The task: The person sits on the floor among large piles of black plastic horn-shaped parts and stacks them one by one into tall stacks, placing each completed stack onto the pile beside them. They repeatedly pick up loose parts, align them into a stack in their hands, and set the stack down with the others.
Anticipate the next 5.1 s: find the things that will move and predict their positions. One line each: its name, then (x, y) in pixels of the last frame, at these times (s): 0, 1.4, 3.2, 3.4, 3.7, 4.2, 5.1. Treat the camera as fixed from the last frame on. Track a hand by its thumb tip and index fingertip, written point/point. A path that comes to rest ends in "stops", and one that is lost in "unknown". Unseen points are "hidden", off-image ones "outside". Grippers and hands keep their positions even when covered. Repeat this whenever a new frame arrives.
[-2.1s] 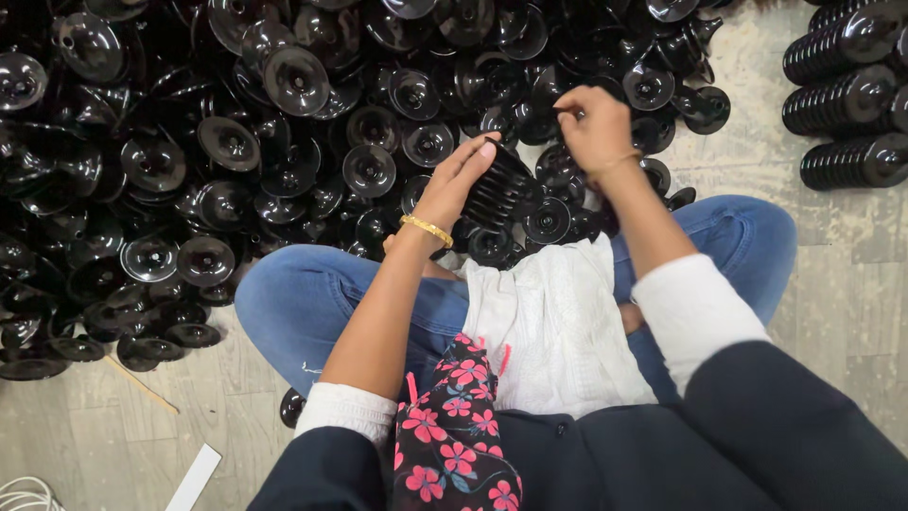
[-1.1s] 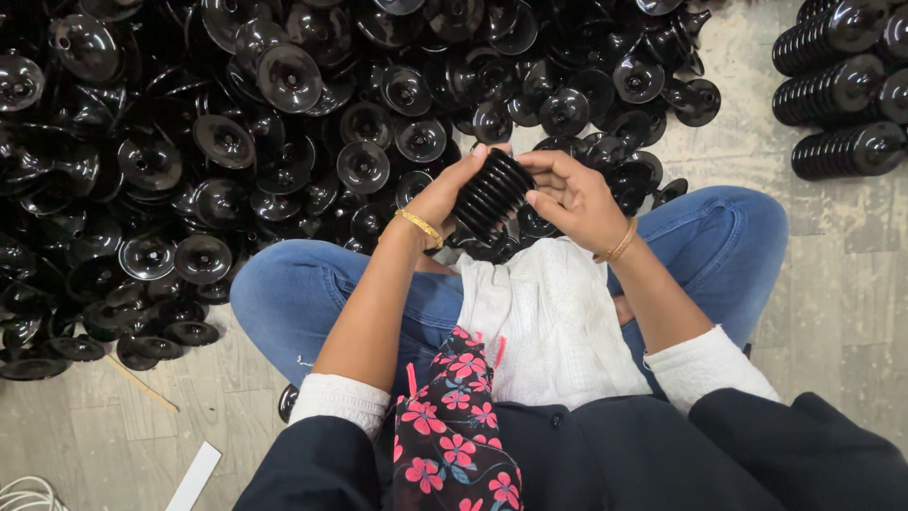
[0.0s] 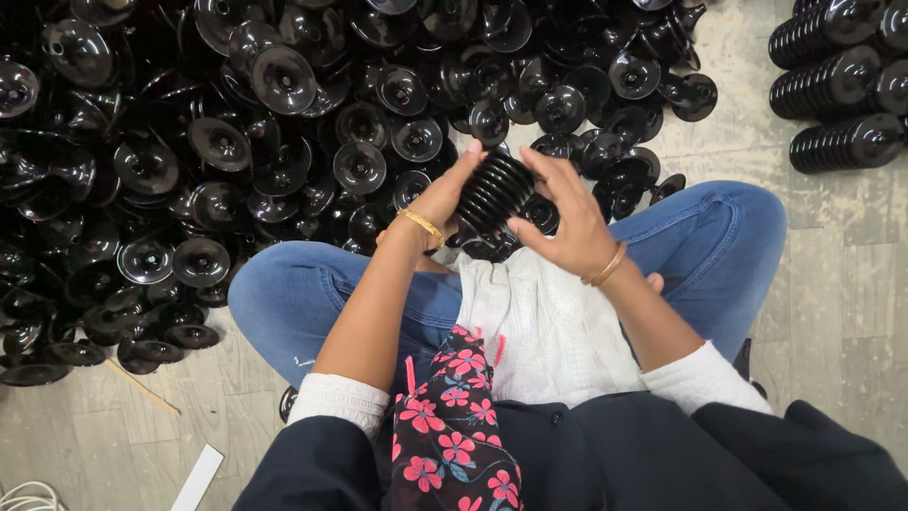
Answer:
stack of black plastic horns: (495, 193) (893, 141) stops
black plastic horn: hidden hidden (647, 130) (634, 140) (667, 119) hidden hidden
left hand: (472, 143)/(498, 162) (475, 177)/(466, 160) outside outside (522, 79)/(483, 48) (473, 34)/outside (390, 67)/(385, 81)
right hand: (508, 229)/(523, 154) (666, 132)/(677, 107) (660, 146)/(677, 119) (654, 150)/(668, 124) (683, 128)/(695, 103) (586, 12)/outside (600, 125)/(613, 90)

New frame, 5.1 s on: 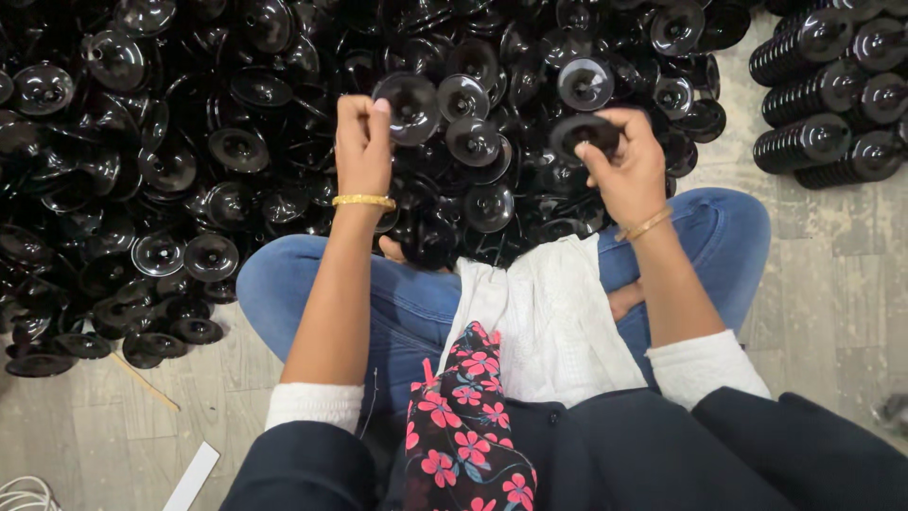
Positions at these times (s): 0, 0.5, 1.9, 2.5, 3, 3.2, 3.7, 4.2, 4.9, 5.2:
stack of black plastic horns: (406, 109) (444, 153) (486, 153) (462, 144) (458, 152) (460, 160) (449, 150) (472, 165) (460, 157) (457, 161)
black plastic horn: (585, 139) (564, 158) hidden hidden hidden hidden hidden hidden hidden hidden
black plastic horn: hidden hidden hidden hidden hidden hidden (560, 118) (496, 135) hidden hidden
left hand: (383, 99)/(378, 112) (450, 148)/(445, 128) (484, 156)/(485, 119) (454, 142)/(455, 106) (482, 159)/(462, 103) (478, 164)/(458, 107) (485, 162)/(455, 112) (507, 183)/(479, 110) (490, 171)/(468, 118) (477, 166)/(461, 116)
right hand: (582, 152)/(592, 119) (569, 170)/(558, 149) (594, 101)/(597, 80) (533, 157)/(514, 133) (514, 135)/(506, 117) (497, 180)/(480, 151) (562, 138)/(561, 112) (511, 163)/(513, 138) (542, 118)/(540, 100) (504, 185)/(486, 149)

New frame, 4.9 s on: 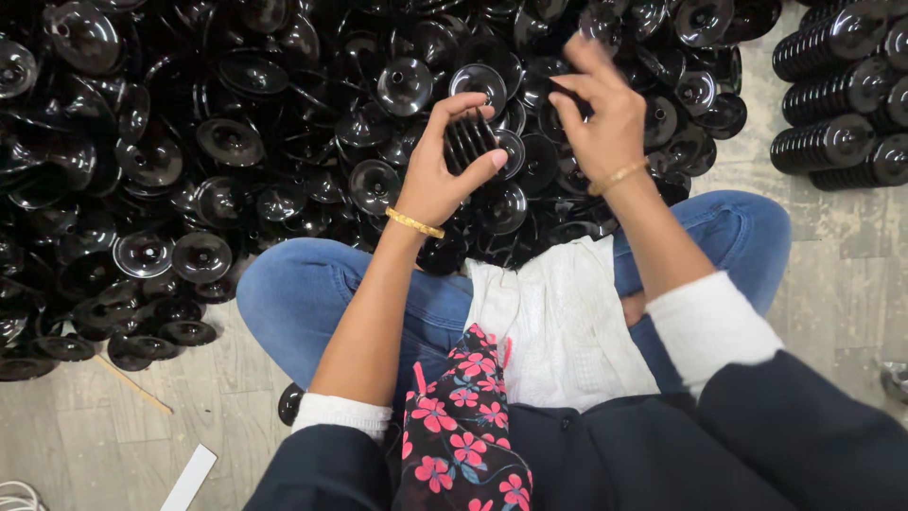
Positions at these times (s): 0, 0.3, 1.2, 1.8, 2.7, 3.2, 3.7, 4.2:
stack of black plastic horns: (470, 142) (466, 147) (472, 146) (479, 150) (497, 156) (504, 155) (500, 159) (508, 178)
left hand: (503, 158)/(480, 98) (489, 153)/(472, 95) (499, 150)/(485, 96) (506, 161)/(495, 103) (471, 125)/(498, 110) (475, 125)/(503, 104) (483, 142)/(487, 105) (499, 162)/(496, 103)
right hand: (557, 99)/(556, 79) (517, 174)/(499, 134) (567, 128)/(566, 105) (565, 128)/(567, 117) (535, 162)/(535, 123) (520, 173)/(535, 125) (550, 169)/(551, 132) (547, 135)/(544, 115)

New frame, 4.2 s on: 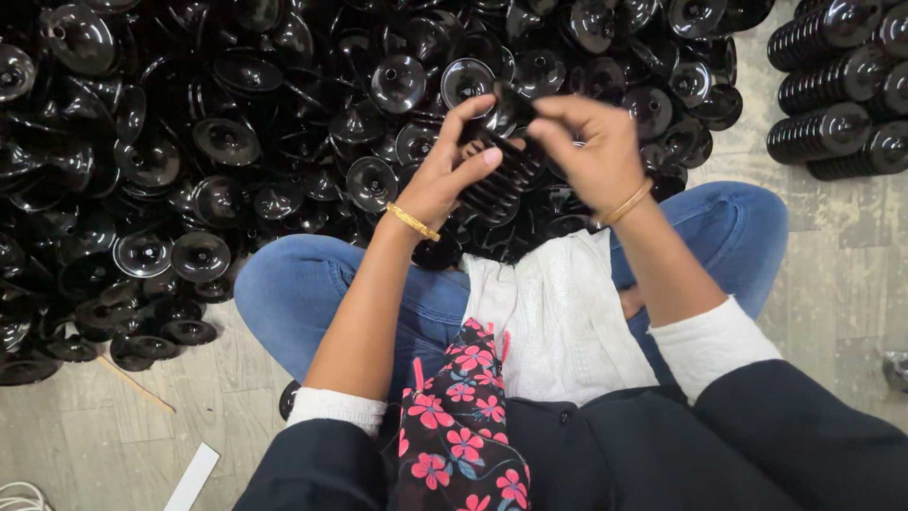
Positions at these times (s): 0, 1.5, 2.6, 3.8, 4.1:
stack of black plastic horns: (502, 173) (467, 161) (810, 147) outside outside
stack of black plastic horns: hidden hidden hidden (808, 21) outside
left hand: (495, 157)/(490, 99) (441, 123)/(470, 82) (547, 171)/(533, 112) (499, 200)/(489, 153) (498, 202)/(489, 156)
right hand: (542, 129)/(538, 110) (553, 160)/(523, 138) (734, 164)/(816, 131) (766, 66)/(776, 34) (852, 35)/outside

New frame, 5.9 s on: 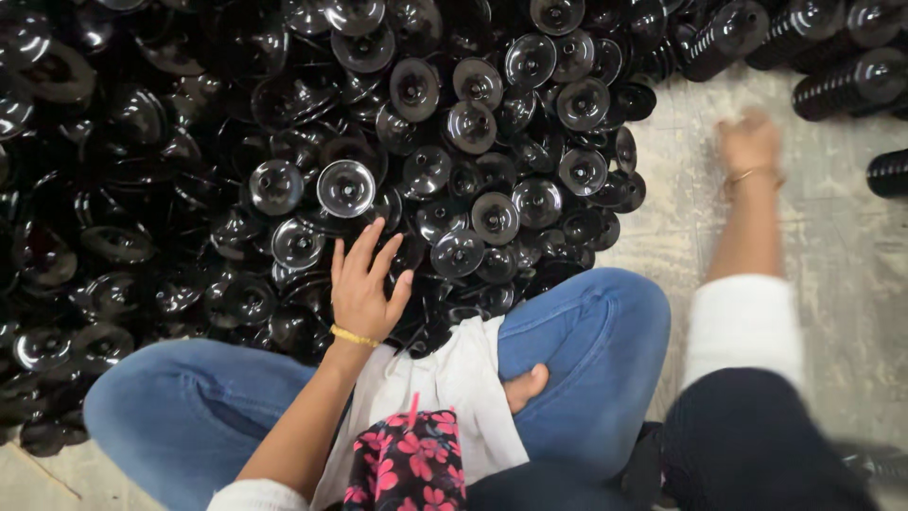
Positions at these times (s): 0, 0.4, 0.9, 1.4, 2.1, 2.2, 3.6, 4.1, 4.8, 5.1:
stack of black plastic horns: hidden hidden (333, 179) (345, 206) (369, 223) (375, 225) (411, 247) (393, 236) (410, 237) (418, 252)
left hand: (409, 275)/(398, 236) (405, 259)/(400, 243) (300, 193)/(296, 163) (316, 173)/(332, 154) (326, 182)/(342, 145) (335, 187)/(348, 144) (392, 214)/(429, 210) (390, 207)/(398, 184) (393, 208)/(422, 201) (410, 222)/(427, 205)
right hand: (716, 114)/(742, 100) (501, 206)/(521, 159) (405, 295)/(397, 221) (450, 234)/(433, 183) (442, 250)/(437, 226) (444, 248)/(441, 228) (428, 267)/(422, 245) (464, 212)/(496, 169) (440, 262)/(428, 232) (442, 271)/(434, 246)

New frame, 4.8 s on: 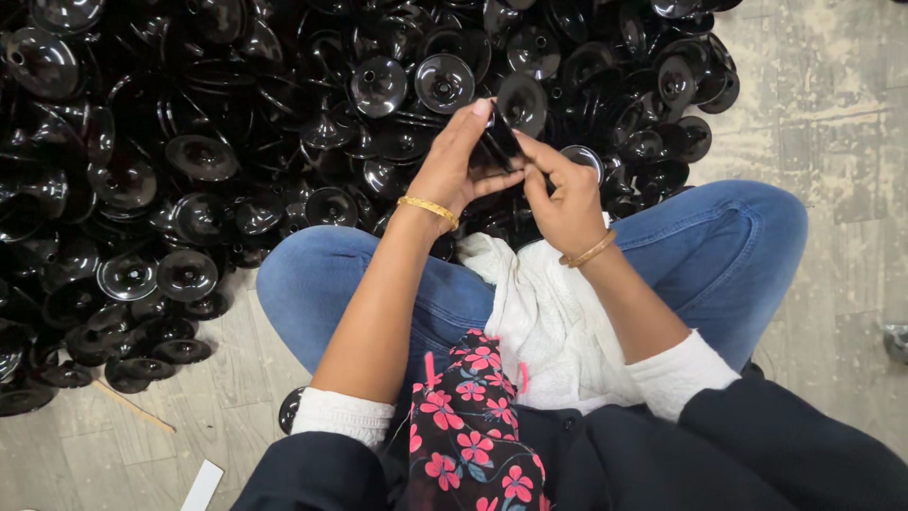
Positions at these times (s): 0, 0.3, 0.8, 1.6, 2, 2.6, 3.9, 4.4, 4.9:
stack of black plastic horns: (495, 142) (500, 160) (475, 142) (518, 172) (464, 124) (488, 150) (495, 142) (501, 155) (506, 163)
black plastic horn: hidden hidden hidden hidden hidden (583, 164) hidden (578, 158) (553, 115)
left hand: (482, 107)/(502, 105) (499, 123)/(506, 110) (467, 105)/(471, 93) (527, 146)/(533, 110) (485, 102)/(469, 91) (487, 109)/(493, 107) (487, 100)/(495, 92) (501, 114)/(511, 108) (510, 122)/(524, 122)
right hand: (528, 167)/(517, 134) (525, 180)/(516, 153) (550, 133)/(547, 105) (539, 133)/(536, 103) (509, 115)/(513, 70) (532, 179)/(506, 132) (526, 146)/(529, 131) (567, 173)/(572, 151) (578, 133)/(573, 111)

